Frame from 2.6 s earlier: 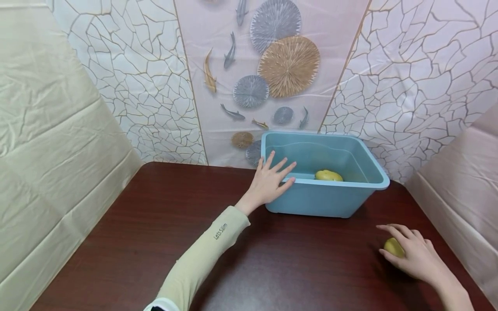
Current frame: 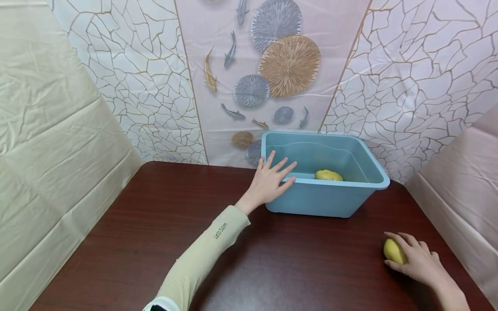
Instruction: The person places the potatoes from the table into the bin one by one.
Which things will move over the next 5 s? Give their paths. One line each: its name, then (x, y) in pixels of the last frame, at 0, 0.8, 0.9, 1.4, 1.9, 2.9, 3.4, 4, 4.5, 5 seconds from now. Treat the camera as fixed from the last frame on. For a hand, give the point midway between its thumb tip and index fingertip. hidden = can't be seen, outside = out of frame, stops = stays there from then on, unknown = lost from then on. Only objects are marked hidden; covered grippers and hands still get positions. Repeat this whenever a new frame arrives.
yellow potato: (395, 251) (394, 251) (394, 251) (394, 251) (393, 249) (391, 240) (392, 234) (391, 228) (390, 225) (387, 220)
right hand: (385, 244) (387, 248) (387, 248) (388, 248) (387, 247) (384, 237) (384, 232) (383, 228) (382, 225) (378, 220)

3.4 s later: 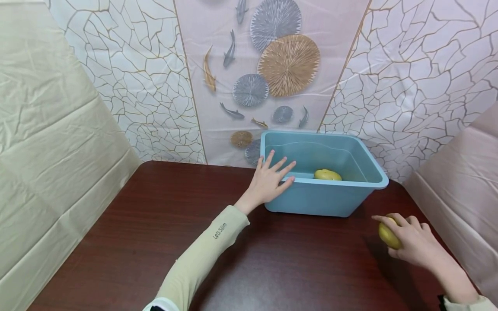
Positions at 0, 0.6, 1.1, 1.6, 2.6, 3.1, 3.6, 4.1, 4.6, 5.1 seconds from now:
yellow potato: (391, 233) (390, 227) (389, 224) (386, 219) (382, 208) (379, 204) (376, 198) (372, 192) (369, 187) (364, 181)
right hand: (383, 232) (382, 228) (380, 225) (377, 219) (373, 210) (370, 206) (368, 201) (364, 195) (362, 189) (358, 184)

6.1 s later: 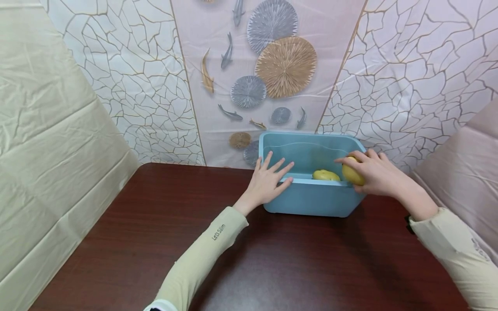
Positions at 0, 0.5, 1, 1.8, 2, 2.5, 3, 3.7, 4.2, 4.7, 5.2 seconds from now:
yellow potato: (354, 171) (352, 168) (348, 162) (344, 152) (343, 151) (336, 147) (328, 143) (322, 144) (320, 150) (318, 153) (322, 173)
right hand: (348, 174) (346, 172) (344, 166) (340, 155) (339, 154) (333, 151) (328, 147) (322, 148) (319, 154) stops

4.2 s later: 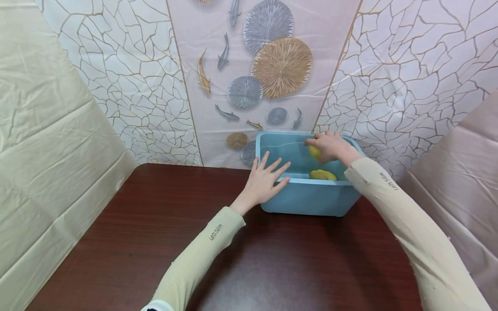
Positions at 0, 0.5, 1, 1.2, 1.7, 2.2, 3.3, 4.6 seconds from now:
yellow potato: (316, 150) (314, 153) (318, 172) stops
right hand: (316, 154) (314, 157) (316, 157) (317, 157) (319, 158) (320, 161) (324, 159) (322, 170)

